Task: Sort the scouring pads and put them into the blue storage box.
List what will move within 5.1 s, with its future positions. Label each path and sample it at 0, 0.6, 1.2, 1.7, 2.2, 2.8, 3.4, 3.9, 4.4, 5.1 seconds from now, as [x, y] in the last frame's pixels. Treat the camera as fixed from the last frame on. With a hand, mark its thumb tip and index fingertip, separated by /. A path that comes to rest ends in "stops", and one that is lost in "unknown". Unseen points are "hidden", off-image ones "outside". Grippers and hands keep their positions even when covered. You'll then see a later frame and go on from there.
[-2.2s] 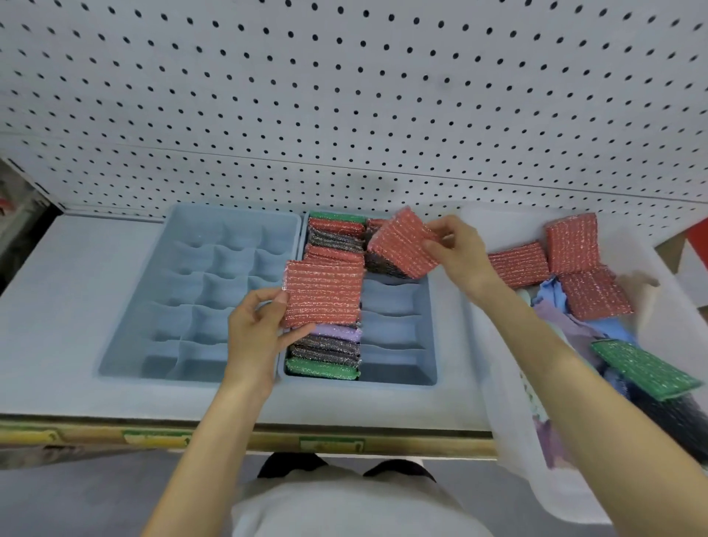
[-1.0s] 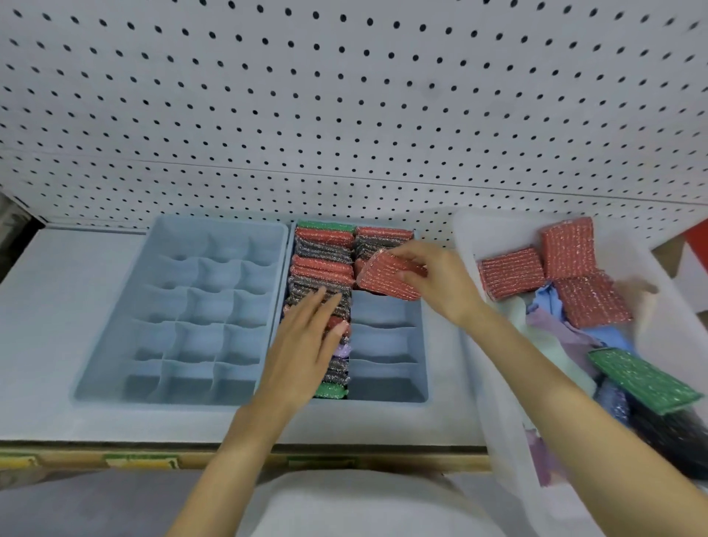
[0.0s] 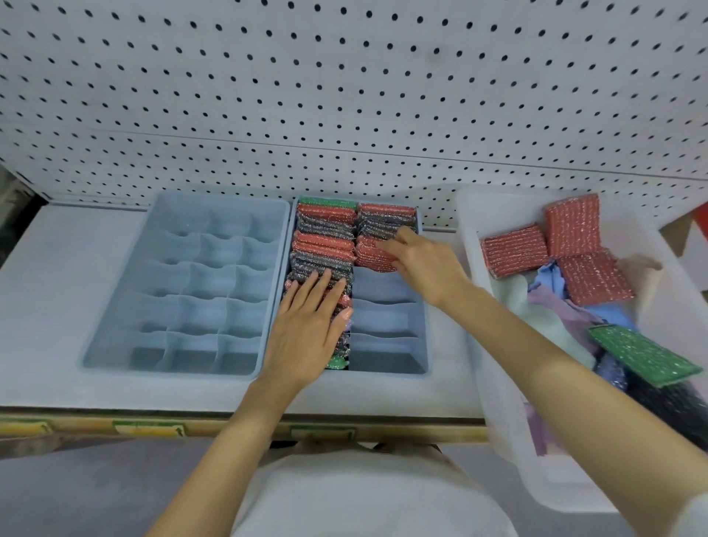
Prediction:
green scouring pad: [644, 354] [644, 354] [633, 356] [679, 367] [667, 408] [683, 371] [609, 368] [626, 384] [378, 364] [213, 309]
blue scouring pad: [611, 371] [611, 371] [611, 371] [611, 371] [611, 371] [611, 371] [607, 398] [678, 379] [476, 365] [383, 253]
dark gray scouring pad: hidden [700, 465] [700, 465] [700, 465] [700, 465] [700, 465] [621, 443] [697, 371] [437, 342] [266, 294]
dark gray scouring pad: [670, 407] [670, 407] [670, 407] [670, 407] [650, 406] [621, 403] [575, 399] [574, 419] [388, 411] [276, 349]
pink scouring pad: hidden [660, 423] [660, 423] [660, 423] [571, 393] [475, 361] [418, 352] [416, 326] [290, 331] [207, 313]
left hand: [345, 305]/[338, 277] [361, 294]/[342, 268] [586, 353]/[536, 320] [576, 347]/[526, 328] [568, 341]/[528, 326] [673, 377]/[619, 343] [566, 360]/[551, 344] [622, 348]/[560, 336] [401, 344]/[362, 322] [246, 295]/[232, 290]
right hand: [404, 257]/[381, 243] [416, 245]/[400, 227] [618, 360]/[624, 326] [668, 365]/[673, 362] [669, 411]/[655, 382] outside/[660, 315] [597, 438]/[601, 391] [656, 347]/[661, 317] [484, 343]/[461, 317] [403, 251]/[398, 234]

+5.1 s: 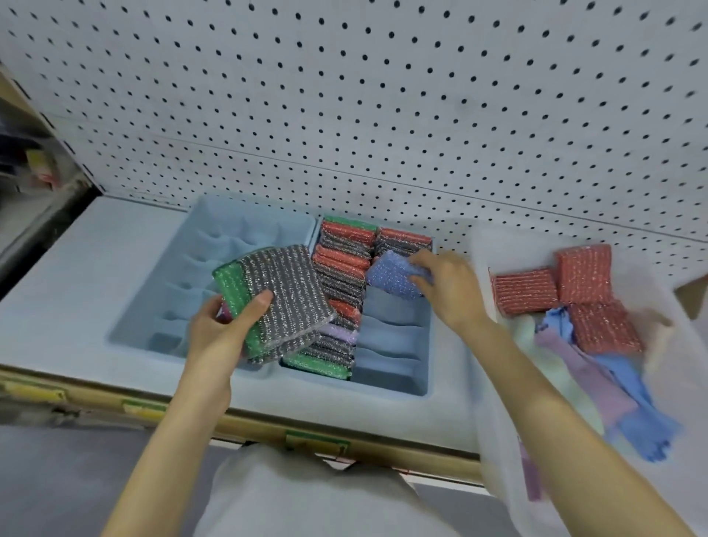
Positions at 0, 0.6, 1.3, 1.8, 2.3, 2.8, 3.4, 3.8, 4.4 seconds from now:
green scouring pad: [238, 299] [256, 299] [288, 300] [306, 306] [356, 312] [400, 298] [390, 300] [389, 306] [388, 312]
blue scouring pad: [396, 275] [391, 296] stops
dark gray scouring pad: [285, 293] [301, 293] [407, 279] [386, 309] [383, 312] [377, 317] stops
dark gray scouring pad: [285, 348] [303, 348] [311, 345] [326, 352] [347, 366] [305, 331] [293, 327] stops
pink scouring pad: [225, 310] [244, 309] hidden hidden [311, 310] [263, 319] [249, 317] [259, 317] [253, 318]
left hand: [267, 292]/[255, 287] [283, 291]/[273, 287] [278, 288]/[279, 293] [299, 295]/[296, 296] [333, 311]/[332, 303] [281, 316]/[283, 309] [267, 313]/[270, 305] [277, 312]/[281, 305] [272, 313]/[275, 307]
right hand: [415, 275]/[412, 258] [406, 289]/[416, 276] [426, 285]/[422, 267] [402, 302]/[407, 294] [362, 314]/[364, 304] [412, 296]/[413, 279] [424, 304]/[418, 305] [415, 310]/[399, 293] [406, 312]/[389, 298]

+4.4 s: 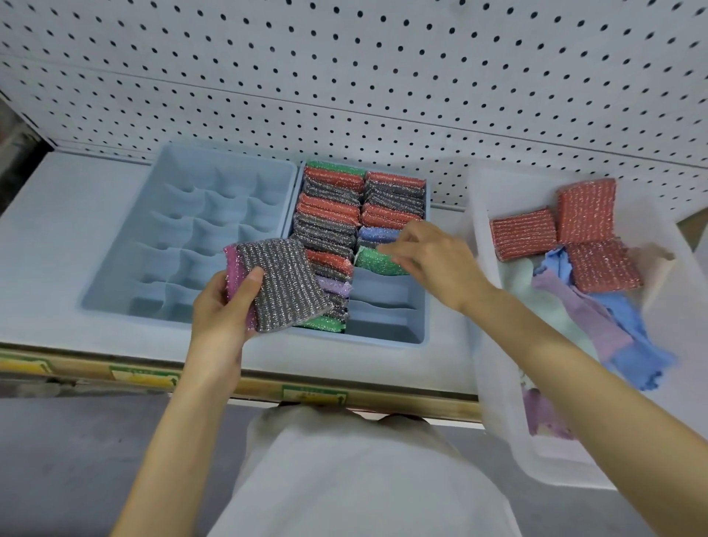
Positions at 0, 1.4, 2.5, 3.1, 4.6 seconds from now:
dark gray scouring pad: [283, 283] [374, 277] hidden [370, 270] [370, 270]
pink scouring pad: [234, 275] [287, 293] [379, 282] [376, 288] [377, 282]
left hand: [255, 267]/[257, 261] [272, 279]/[272, 271] [334, 295]/[327, 265] [326, 283]/[324, 267] [519, 257]/[498, 232]
right hand: [400, 260]/[382, 246] [393, 277]/[390, 264] [428, 298]/[400, 276] [397, 287]/[392, 271] [476, 239]/[467, 230]

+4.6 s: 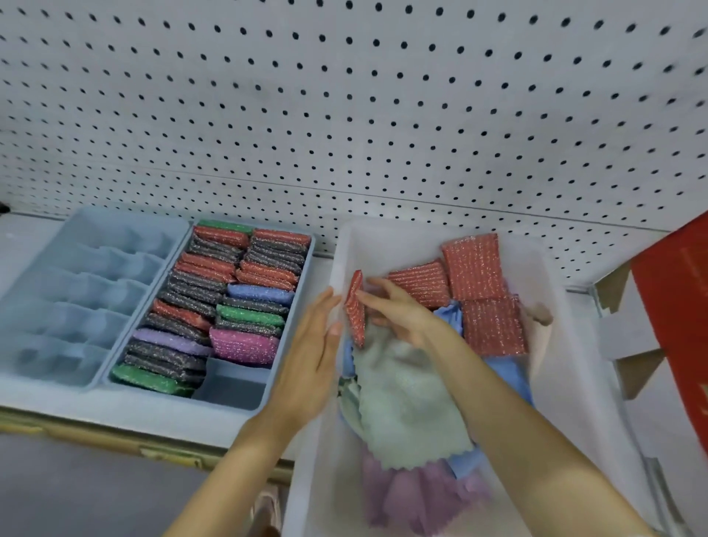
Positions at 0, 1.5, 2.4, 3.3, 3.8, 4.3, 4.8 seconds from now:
red scouring pad: [493, 326] [493, 326] [475, 323] [204, 351] [208, 354] stops
red scouring pad: [355, 308] [444, 271] [298, 321] [73, 322] [108, 326] stops
red scouring pad: [420, 285] [455, 253] [322, 362] [111, 355] [136, 360] stops
red scouring pad: [473, 267] [467, 237] hidden hidden hidden hidden hidden
left hand: [338, 322]/[340, 293] [340, 317]/[335, 290] [292, 313]/[281, 303] [59, 319]/[68, 308] [85, 322]/[109, 310] stops
right hand: [352, 295]/[360, 283] [444, 277]/[470, 259] [474, 331]/[503, 301] [236, 356]/[221, 332] [275, 369]/[244, 355] [268, 358]/[239, 355] [223, 353]/[234, 327]

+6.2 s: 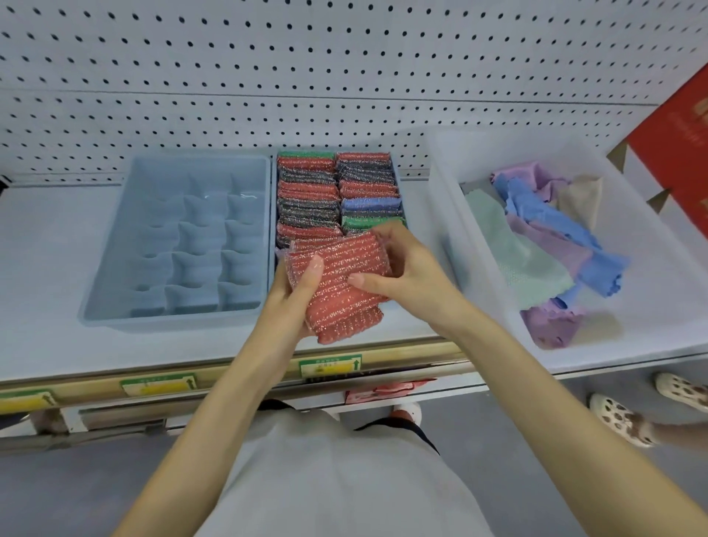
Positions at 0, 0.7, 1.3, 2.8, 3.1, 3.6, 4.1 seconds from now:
red scouring pad: [338, 277] [327, 319] [372, 268] [368, 272] [373, 257] stops
red scouring pad: [347, 321] [280, 327] [237, 302] [273, 307] [312, 310] [378, 246] [373, 274]
red scouring pad: hidden hidden [266, 333] [296, 341] [330, 349] [282, 304] [267, 293]
left hand: [322, 260]/[322, 239] [295, 273]/[299, 280] [218, 275]/[223, 276] [258, 279]/[259, 280] [304, 278]/[301, 276] [274, 290]/[269, 272] [257, 282]/[249, 274]
right hand: [349, 279]/[360, 241] [337, 311]/[340, 289] [390, 269]/[379, 254] [381, 261]/[373, 249] [321, 318]/[316, 266] [401, 248]/[411, 237] [395, 275]/[393, 269]

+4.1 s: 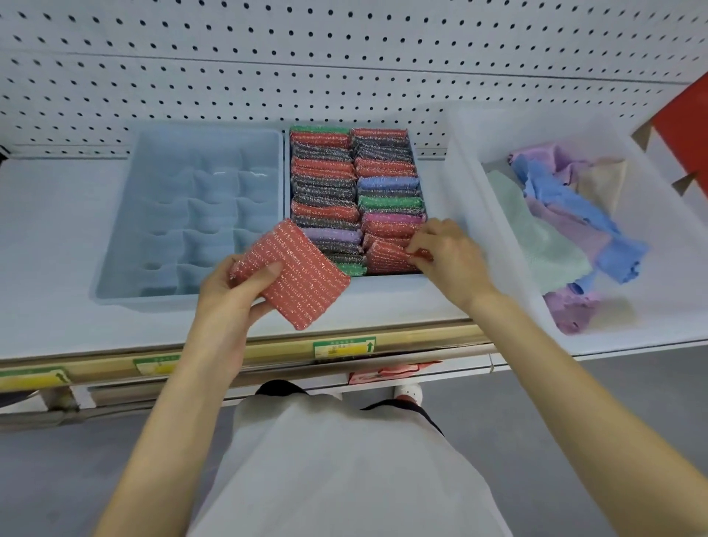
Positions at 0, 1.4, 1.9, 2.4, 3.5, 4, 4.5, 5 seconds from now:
red scouring pad: [391, 256] [201, 259] stops
red scouring pad: [291, 273] [199, 274] stops
blue two-column storage box: [358, 204] [358, 204] [358, 204] [356, 207] [195, 232] [196, 204] [188, 202] [183, 199]
blue grid storage box: [197, 211] [197, 211] [197, 211] [189, 209] [289, 145] [400, 205] [361, 208] [342, 200]
left hand: [277, 262]/[268, 254] [324, 267]/[323, 246] [180, 214]/[153, 198] [103, 231]/[111, 232] [178, 156]/[195, 155] [294, 207]/[285, 187] [284, 216]/[278, 196] [286, 216]/[269, 196]
right hand: [413, 257]/[411, 251] [389, 287]/[382, 250] [381, 213]/[412, 172] [391, 187]/[415, 186] [368, 165]/[362, 150] [453, 186]/[446, 175] [417, 201]/[407, 197] [394, 199]/[392, 195]

